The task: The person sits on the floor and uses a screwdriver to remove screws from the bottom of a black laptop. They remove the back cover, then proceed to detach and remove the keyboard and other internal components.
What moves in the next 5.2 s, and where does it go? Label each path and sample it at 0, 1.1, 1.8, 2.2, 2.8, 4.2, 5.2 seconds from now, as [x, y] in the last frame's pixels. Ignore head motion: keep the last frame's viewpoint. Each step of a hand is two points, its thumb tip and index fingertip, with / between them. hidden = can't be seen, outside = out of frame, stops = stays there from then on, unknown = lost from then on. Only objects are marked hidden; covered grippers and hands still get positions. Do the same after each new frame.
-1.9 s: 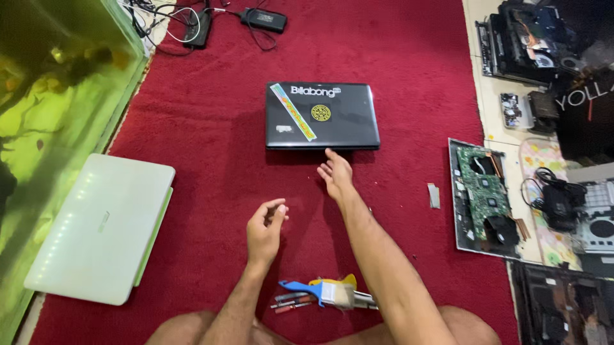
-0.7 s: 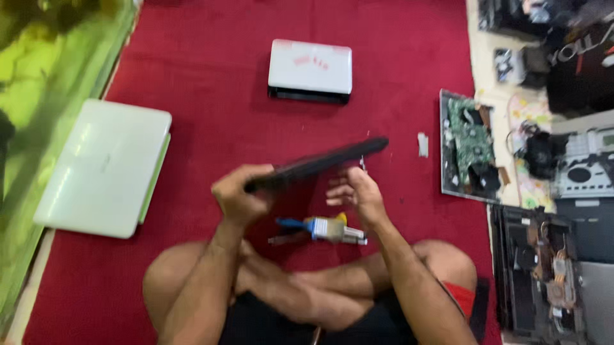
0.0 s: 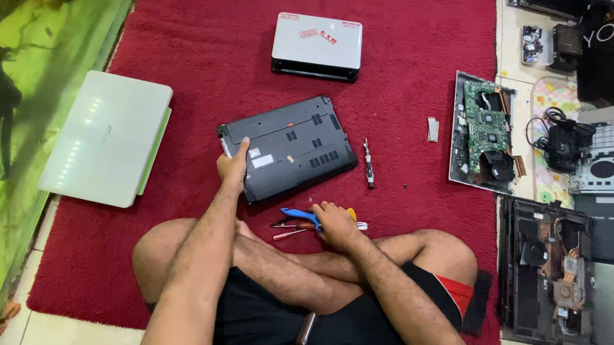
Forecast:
black laptop: [288, 149] [287, 148] [307, 157] [310, 158] stops
black and silver screwdriver: [368, 165] [368, 165] [368, 165] [377, 159] [374, 169] [333, 158] [347, 164]
narrow laptop back cover panel: [296, 172] [297, 172] [307, 184] [310, 185] stops
left hand: [250, 139]/[243, 153] [253, 149]/[234, 149] [269, 162]/[246, 138] [277, 169]/[244, 139] [282, 170]/[256, 148] [282, 165]/[256, 145] [287, 164]/[267, 137]
right hand: [319, 233]/[315, 213] [340, 174]/[353, 151] [350, 188]/[364, 174] [378, 172]/[383, 167] [378, 175]/[376, 170] [355, 164]/[346, 158] [354, 165]/[355, 161]

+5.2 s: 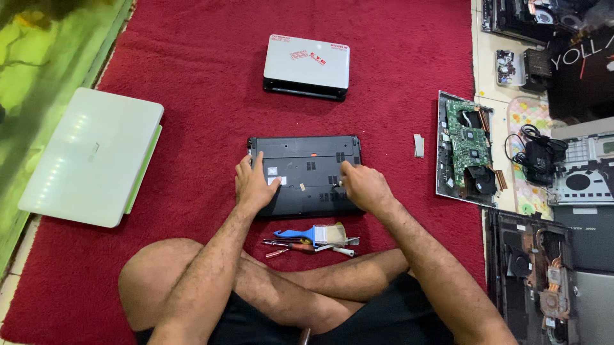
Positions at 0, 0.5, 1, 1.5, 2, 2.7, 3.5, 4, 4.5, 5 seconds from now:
black and silver screwdriver: [342, 181] [340, 180] [339, 180] [337, 180] [317, 177] [313, 183] [305, 185] [299, 185] [301, 184] [302, 189]
left hand: [279, 180]/[260, 154] [284, 177]/[279, 161] [287, 181]/[285, 168] [290, 182]/[292, 169] [295, 188]/[298, 181] [286, 183]/[281, 185] [217, 178]/[215, 185] [225, 189]/[224, 189] [230, 165]/[230, 162] [298, 193]/[299, 185]
right hand: [346, 181]/[347, 177] [346, 185]/[341, 174] [340, 192]/[343, 176] [344, 182]/[344, 179] [323, 176]/[322, 171] [317, 182]/[320, 181] [310, 192]/[302, 181] [311, 187]/[300, 180] [304, 192]/[307, 178] [311, 183]/[310, 178]

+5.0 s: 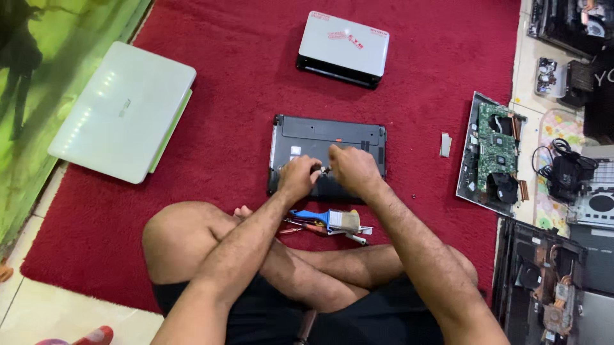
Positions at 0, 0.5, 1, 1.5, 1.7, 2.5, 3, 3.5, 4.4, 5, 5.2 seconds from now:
left hand: [319, 173]/[321, 166] [322, 174]/[323, 169] [324, 169]/[323, 168] [280, 120]/[275, 126] [245, 144]/[244, 143] [242, 160]/[242, 160] [275, 158]/[275, 150] [307, 188]/[306, 182] [310, 191]/[311, 186] [311, 188]/[314, 188] [292, 167]/[286, 168]
right hand: [336, 164]/[335, 160] [335, 166]/[332, 164] [341, 171]/[344, 169] [327, 195]/[327, 192] [327, 193]/[325, 194] [320, 186]/[323, 188] [320, 199]/[317, 179] [323, 189]/[323, 175] [323, 188]/[323, 182] [332, 179]/[330, 176] [325, 164]/[327, 160]

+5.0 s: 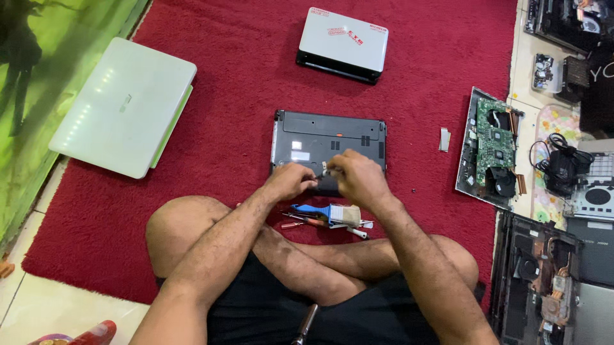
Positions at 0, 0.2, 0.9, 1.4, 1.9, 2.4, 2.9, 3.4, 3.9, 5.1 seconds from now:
black and silver screwdriver: [328, 172] [322, 158] [286, 160] [285, 159] [284, 158] [283, 157] [284, 159] [288, 152] [293, 155] [281, 157]
left hand: [313, 183]/[315, 183] [294, 162]/[288, 164] [242, 150]/[244, 155] [243, 142]/[240, 146] [249, 146]/[249, 146] [279, 168]/[280, 162] stops
right hand: [334, 173]/[332, 171] [327, 158]/[329, 155] [290, 160]/[290, 156] [287, 160]/[278, 152] [285, 159]/[278, 151] [288, 162]/[284, 147] [288, 155]/[286, 147] [291, 153]/[289, 148] [295, 153]/[295, 152] [289, 160]/[281, 153]

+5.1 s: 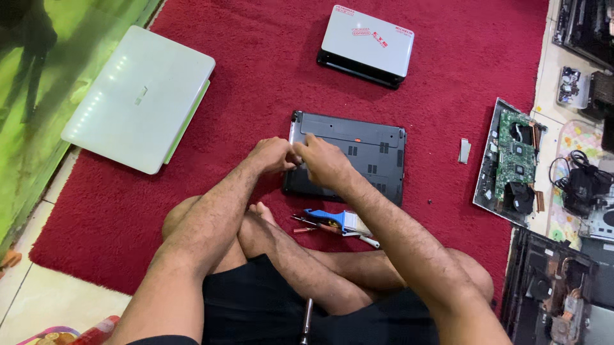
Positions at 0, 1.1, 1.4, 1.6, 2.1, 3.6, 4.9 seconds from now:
black and silver screwdriver: [299, 160] [338, 160] [366, 186] [366, 184] [374, 182] [382, 181] [406, 171]
narrow laptop back cover panel: [331, 187] [331, 187] [341, 182] [344, 181] [348, 181] [262, 117] [262, 117]
left hand: [294, 166]/[295, 162] [264, 143]/[263, 146] [259, 151]/[259, 153] [262, 152]/[263, 150] [316, 178]/[317, 169] [328, 175]/[323, 174] [286, 137]/[285, 132]
right hand: [307, 163]/[300, 156] [333, 164]/[335, 161] [330, 201]/[335, 169] [331, 201]/[335, 167] [336, 199]/[337, 168] [346, 187]/[346, 179] [395, 165]/[390, 161]

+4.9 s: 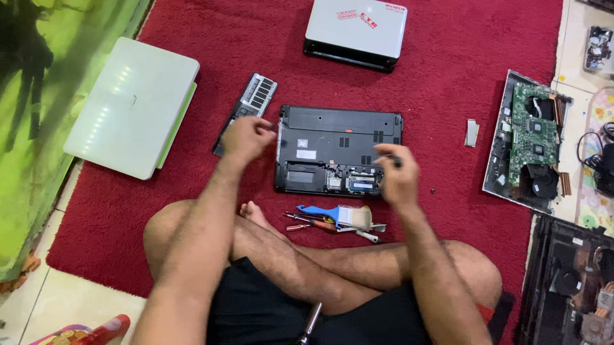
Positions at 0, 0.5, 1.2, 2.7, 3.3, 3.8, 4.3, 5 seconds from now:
black and silver screwdriver: [394, 161] [429, 169] [422, 172] [406, 194] [399, 194] [403, 194] stops
left hand: [270, 135]/[269, 130] [239, 140]/[239, 136] [250, 126]/[243, 125] [289, 176]/[291, 129] [288, 176]/[291, 129] [287, 178]/[292, 132] [289, 178]/[294, 132] [305, 162]/[303, 126]
right hand: [381, 155]/[376, 152] [425, 172]/[432, 168] [423, 173]/[431, 169] [412, 199]/[418, 198] [402, 198]/[406, 199] [407, 200]/[404, 191] [412, 197]/[407, 192] [409, 200]/[410, 196]

